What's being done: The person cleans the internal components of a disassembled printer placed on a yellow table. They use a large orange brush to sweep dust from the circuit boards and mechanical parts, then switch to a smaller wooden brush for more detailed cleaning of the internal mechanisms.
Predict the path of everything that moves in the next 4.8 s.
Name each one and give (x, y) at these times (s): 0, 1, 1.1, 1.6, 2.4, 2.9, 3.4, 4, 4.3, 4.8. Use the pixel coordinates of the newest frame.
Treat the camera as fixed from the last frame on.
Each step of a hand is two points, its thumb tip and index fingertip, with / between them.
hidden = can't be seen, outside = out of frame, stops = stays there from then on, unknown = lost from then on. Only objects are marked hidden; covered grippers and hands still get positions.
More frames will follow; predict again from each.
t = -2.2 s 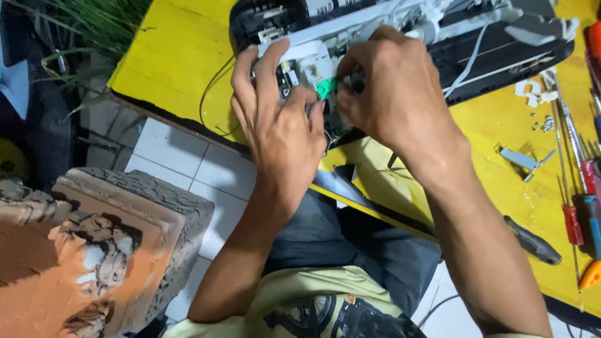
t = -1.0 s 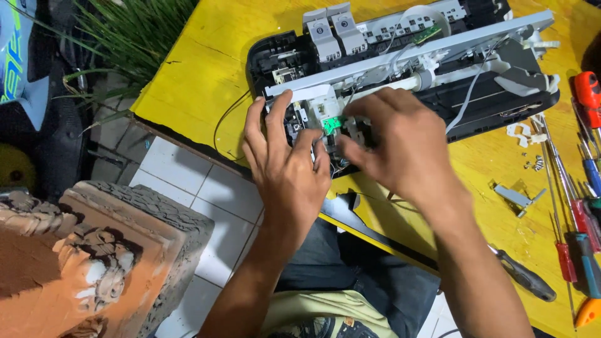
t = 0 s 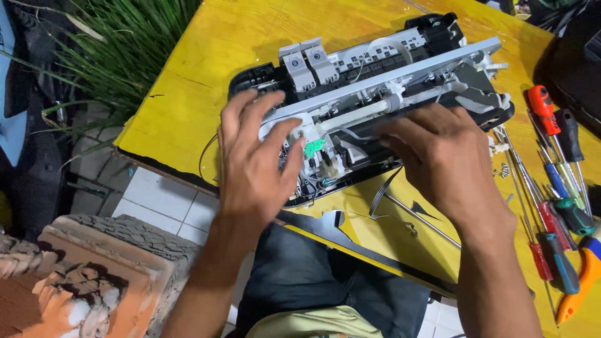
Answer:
disassembled printer chassis: (366, 105) (381, 111) (384, 110) (372, 119) (371, 117) (367, 116) (374, 118) (368, 115) stops
grey ribbon cable: hidden (409, 149) (415, 148) (457, 153) (439, 148) stops
left hand: (301, 138)/(296, 126) (355, 131)/(374, 121) (358, 130)/(369, 121) (475, 61)/(460, 60) (456, 73)/(461, 67) (449, 79)/(458, 62) (465, 80)/(462, 66) (457, 79)/(457, 71) (458, 74)/(467, 59) (449, 76)/(456, 67)
right hand: (382, 138)/(380, 129) (365, 189)/(381, 186) (377, 192)/(381, 195) (429, 198)/(421, 198) (497, 65)/(494, 60) (491, 70)/(488, 63) (501, 75)/(506, 64) (486, 70)/(488, 66) (491, 68)/(492, 61) (498, 64)/(501, 55)

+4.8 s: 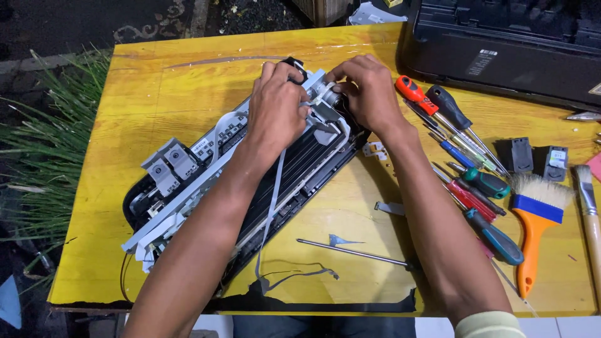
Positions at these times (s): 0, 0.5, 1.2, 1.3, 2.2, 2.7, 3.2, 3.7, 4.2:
right hand: (336, 84)/(329, 79) (345, 78)/(339, 72) (329, 89)/(330, 86) (335, 92)/(328, 80) (332, 103)/(324, 99) (334, 99)/(323, 100) (338, 109)/(324, 100) (335, 111)/(320, 103) (332, 108)/(317, 105)

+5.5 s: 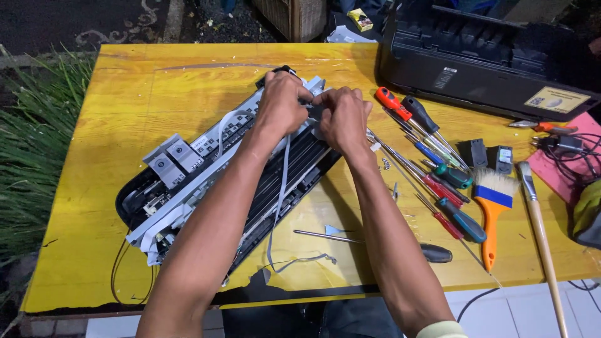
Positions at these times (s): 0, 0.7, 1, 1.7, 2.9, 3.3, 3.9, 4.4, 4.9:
grey ink cartridge carriage: (173, 160) (173, 160) (173, 160) (173, 160) (173, 160) (173, 160) (176, 158) (159, 163) (172, 193)
left hand: (300, 110)/(311, 100) (298, 112)/(308, 104) (298, 109)/(310, 102) (297, 109)/(311, 101) (299, 111)/(310, 101) (287, 99)/(292, 87) (177, 143)/(180, 155) (156, 151)/(153, 177) (163, 185)/(160, 203)
right hand: (329, 114)/(316, 106) (336, 114)/(321, 107) (334, 113)/(320, 108) (335, 111)/(319, 109) (335, 110)/(318, 111) (360, 110)/(360, 97) (278, 218)/(305, 192) (256, 211)/(292, 171) (290, 179)/(306, 152)

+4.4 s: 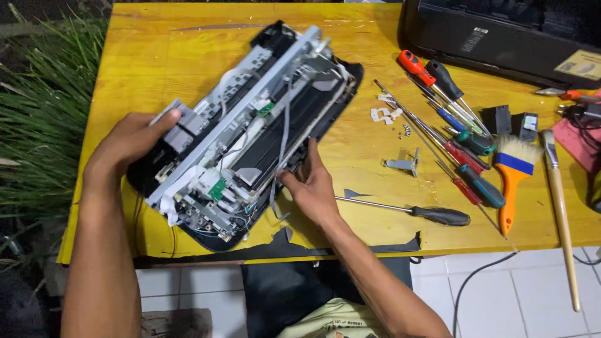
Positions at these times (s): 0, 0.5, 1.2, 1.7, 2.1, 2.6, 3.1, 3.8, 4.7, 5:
disassembled printer chassis: (249, 136) (248, 138) (234, 128) (245, 129) (244, 127) (248, 132) (247, 126) stops
grey ink cartridge carriage: (180, 125) (194, 155) (197, 166) (216, 167) (222, 169) (222, 169) (222, 169) (207, 130) (188, 85) (196, 107)
left hand: (178, 112)/(175, 139) (188, 146)/(183, 165) (176, 168)/(186, 200) (204, 181)/(212, 203) (213, 234)/(195, 216) (244, 256)/(197, 238) (230, 239)/(193, 223) (231, 150)/(194, 110) (209, 107)/(173, 66) (217, 129)/(184, 90)
right hand: (278, 172)/(312, 135) (310, 143)/(325, 117) (291, 95)/(282, 94) (298, 77)/(291, 81) (367, 168)/(361, 155) (328, 200)/(336, 181) (354, 196)/(355, 190) (374, 199)/(377, 187) (366, 197)/(373, 185) (366, 196)/(373, 185)

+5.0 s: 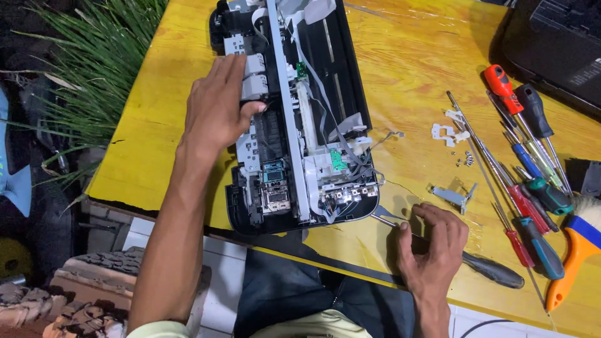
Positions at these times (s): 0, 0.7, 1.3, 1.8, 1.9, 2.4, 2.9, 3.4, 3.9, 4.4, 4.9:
left hand: (265, 106)/(242, 55) (293, 180)/(291, 162) (327, 220)/(325, 219) (247, 162)/(245, 136) (244, 166)/(254, 153) (310, 144)/(322, 136) (318, 133)/(319, 139) (305, 134)/(314, 146) (341, 174)/(318, 143) (340, 178)/(326, 144) (351, 149)/(357, 142)
right hand: (404, 221)/(416, 211) (419, 233)/(431, 222) (465, 261)/(484, 248) (469, 259)/(484, 247) (468, 256)/(482, 249) (392, 244)/(400, 234) (396, 241)/(400, 232) (395, 238)/(399, 231) (395, 238)/(399, 231) (395, 238)/(399, 230) (384, 157)/(397, 133)

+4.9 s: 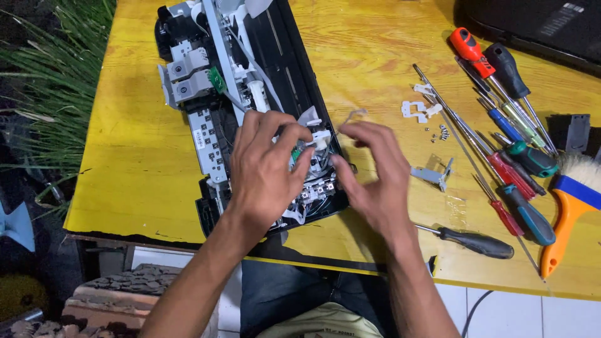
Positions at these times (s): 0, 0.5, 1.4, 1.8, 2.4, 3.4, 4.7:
large orange brush: (574, 206) (574, 206) (574, 206) (574, 206) (574, 206) (574, 206) (577, 169)
left hand: (303, 147)/(307, 139) (301, 147)/(311, 139) (187, 188)/(164, 163) (236, 235)/(214, 211) (281, 216)/(278, 227) (582, 276)/outside (423, 249)/(428, 223)
right hand: (335, 152)/(342, 125) (327, 149)/(321, 130) (362, 209)/(371, 178) (420, 232)/(424, 213) (574, 231)/(580, 221) outside outside

